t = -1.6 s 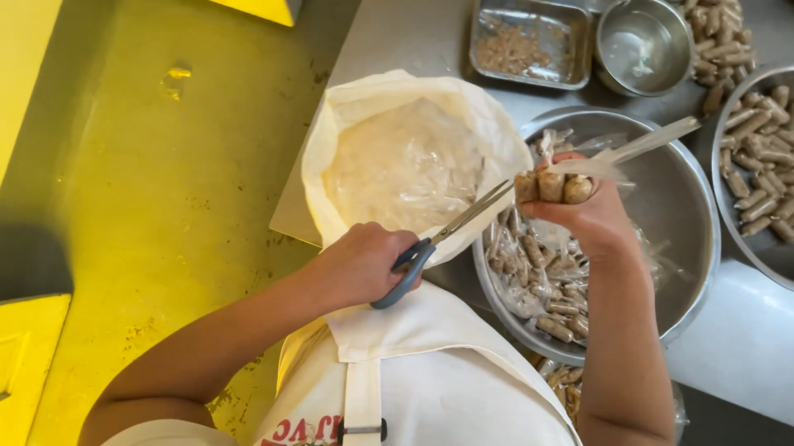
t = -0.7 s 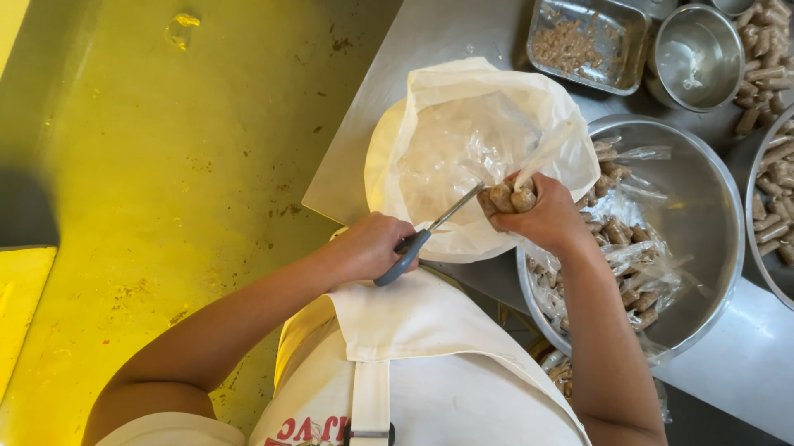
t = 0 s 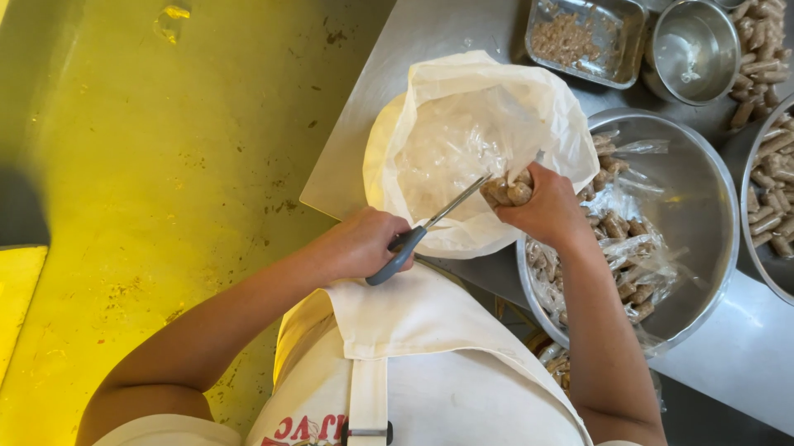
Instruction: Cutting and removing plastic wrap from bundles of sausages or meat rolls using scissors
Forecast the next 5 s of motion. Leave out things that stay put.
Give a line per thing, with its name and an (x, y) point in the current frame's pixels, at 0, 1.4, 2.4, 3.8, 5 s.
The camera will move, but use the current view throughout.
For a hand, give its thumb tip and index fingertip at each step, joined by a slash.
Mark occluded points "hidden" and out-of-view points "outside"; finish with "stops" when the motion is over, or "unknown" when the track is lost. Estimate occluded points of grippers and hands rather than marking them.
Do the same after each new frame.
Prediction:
grey-handled scissors: (424, 228) (424, 236) (428, 230) (482, 240) (473, 229)
bundle of wrapped sausages: (509, 190) (496, 193) (497, 191) (579, 160) (567, 172)
left hand: (411, 264)/(404, 254) (414, 274)/(412, 273) (415, 264)/(408, 256) (481, 273)/(479, 288) (476, 264)/(477, 270)
right hand: (495, 219)/(511, 191) (507, 198)/(506, 183) (513, 194)/(507, 175) (569, 147)/(594, 128) (569, 159)/(564, 154)

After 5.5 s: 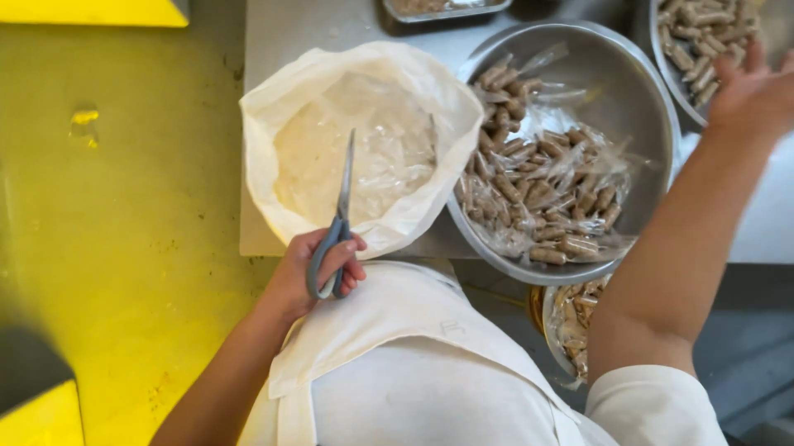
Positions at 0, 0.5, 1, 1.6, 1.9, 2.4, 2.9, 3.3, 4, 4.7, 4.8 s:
grey-handled scissors: (340, 221) (388, 214) (438, 214) (448, 223) (451, 221) (458, 222) (504, 218) (455, 229) (416, 225) (360, 235) (352, 234)
bundle of wrapped sausages: hidden hidden hidden (548, 174) (661, 169) (585, 175) (550, 181) (551, 177) (530, 134) (432, 158) (429, 160)
left hand: (356, 243)/(364, 253) (404, 234)/(408, 240) (455, 233)/(453, 236) (465, 241)/(463, 243) (467, 241)/(465, 241) (475, 246)/(468, 218) (473, 235)/(497, 194) (436, 255)/(452, 219) (414, 263)/(403, 242) (358, 273)/(346, 268) (351, 273)/(340, 269)
right hand: (782, 53)/(790, 37) (539, 153)/(548, 134) (511, 191)/(522, 173) (528, 182)/(544, 169) (643, 176)/(644, 147) (587, 184)/(565, 150) (552, 172)/(538, 157) (535, 191)/(553, 177) (492, 162)/(520, 120) (427, 188)/(430, 152) (428, 188)/(426, 153)

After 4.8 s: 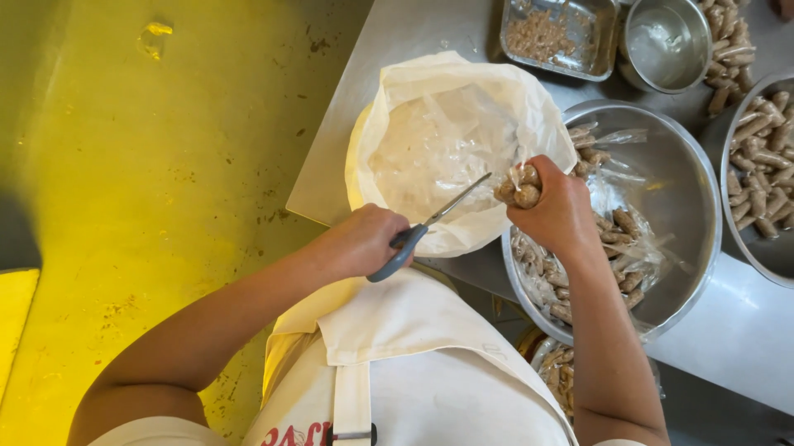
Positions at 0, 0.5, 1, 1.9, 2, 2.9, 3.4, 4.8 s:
grey-handled scissors: (426, 227) (424, 235) (407, 235) (414, 231) (418, 231) (474, 244) (471, 246) (467, 247)
bundle of wrapped sausages: (520, 186) (510, 179) (502, 188) (490, 201) (492, 200) (571, 125) (566, 147) (558, 163)
left hand: (412, 262)/(400, 256) (407, 271)/(396, 260) (393, 270)/(384, 261) (402, 266)/(399, 271) (403, 267)/(402, 271) (473, 276)/(471, 291) (472, 279)/(471, 289) (466, 282)/(465, 286)
right hand: (509, 210)/(518, 179) (491, 207)/(502, 175) (495, 216)/(492, 184) (491, 227)/(482, 202) (494, 228)/(487, 203) (578, 111)/(572, 104) (568, 135)/(566, 129) (562, 150)/(563, 143)

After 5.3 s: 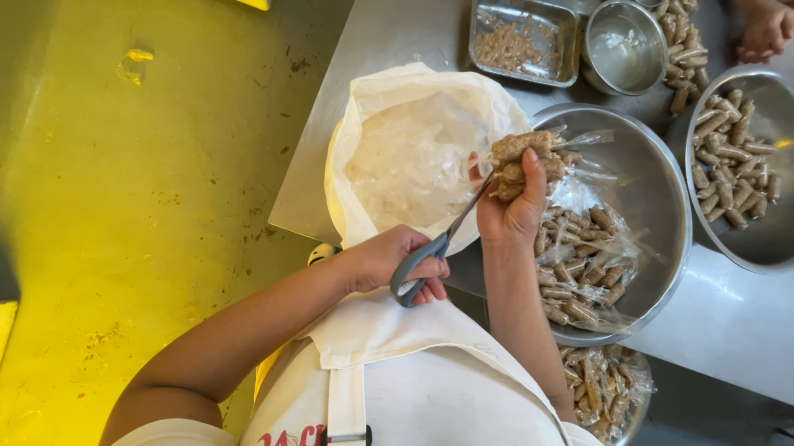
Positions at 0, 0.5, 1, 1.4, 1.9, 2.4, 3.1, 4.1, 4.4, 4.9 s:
grey-handled scissors: (447, 237) (443, 229) (439, 228) (438, 237) (427, 227) (415, 232) (405, 219) (484, 234) (490, 234) (496, 233)
bundle of wrapped sausages: (526, 164) (524, 168) (514, 174) (528, 170) (518, 174) (496, 182) (729, 158) hidden hidden hidden
left hand: (446, 269)/(444, 276) (444, 264)/(441, 268) (441, 259)/(440, 268) (439, 268)/(441, 276) (428, 256)/(427, 265) (402, 264)/(396, 247) (409, 245)/(404, 253) (488, 259)/(485, 254) (494, 260)/(489, 256) (501, 257)/(496, 251)
right hand: (527, 149)/(526, 145) (519, 157)/(533, 158) (511, 160)/(516, 164) (526, 158)/(534, 159) (521, 165)/(521, 158) (477, 188)/(495, 165) (687, 171)/(661, 192) (604, 259)/(619, 254) (567, 280)/(575, 273) (582, 244)/(585, 230)

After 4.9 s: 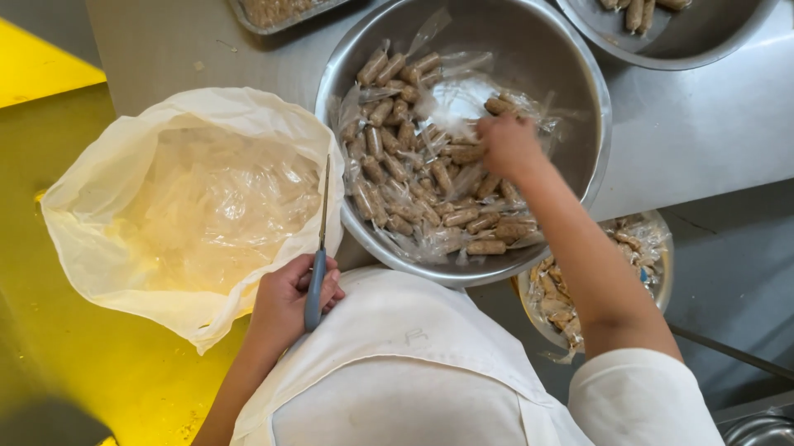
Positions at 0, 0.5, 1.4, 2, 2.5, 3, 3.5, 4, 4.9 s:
grey-handled scissors: (321, 250) (322, 247) (312, 268) (216, 280) (215, 296) (219, 300) (217, 298) (215, 306) (217, 308)
bundle of wrapped sausages: hidden (469, 146) (434, 98) (283, 197) (261, 206) (263, 210) (267, 211) (273, 219) (271, 220)
left hand: (338, 274)/(336, 266) (341, 271)/(337, 263) (320, 306)/(316, 268) (216, 316)/(205, 305) (213, 338)/(206, 327) (222, 340)/(221, 335) (223, 338)/(221, 329) (213, 348)/(215, 339) (215, 350)/(221, 337)
right hand: (487, 159)/(483, 142) (470, 171)/(473, 141) (408, 139)/(414, 93) (289, 246)/(274, 201) (270, 246)/(260, 207) (273, 247)/(274, 209) (282, 253)/(265, 219) (291, 260)/(272, 229) (288, 261)/(276, 229)

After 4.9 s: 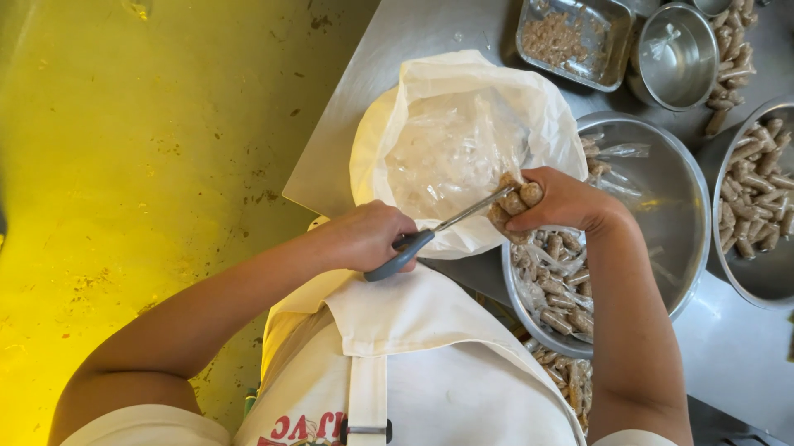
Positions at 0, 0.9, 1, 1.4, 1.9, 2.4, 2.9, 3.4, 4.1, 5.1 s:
grey-handled scissors: (433, 232) (463, 226) (491, 247) (494, 243) (494, 244) (491, 240) (484, 240) (473, 229) (465, 230) (453, 221)
bundle of wrapped sausages: (515, 201) (589, 137) (601, 126) (604, 139) (592, 157) (580, 166) (568, 160) (560, 167) (564, 167) (633, 189)
left hand: (411, 263)/(408, 254) (456, 266)/(459, 265) (484, 285)/(481, 295) (490, 274)/(488, 291) (490, 281)/(489, 294) (488, 271)/(487, 286) (481, 278)/(480, 288) (468, 267)/(467, 266) (458, 264)/(456, 264) (454, 251)/(447, 258)
right hand: (506, 238)/(502, 207) (576, 127)/(574, 115) (610, 114)/(595, 100) (615, 131)/(611, 111) (618, 157)/(605, 126) (608, 164)/(597, 135) (590, 151)/(576, 136) (583, 155)/(570, 142) (589, 154)/(573, 140) (695, 187)/(665, 175)

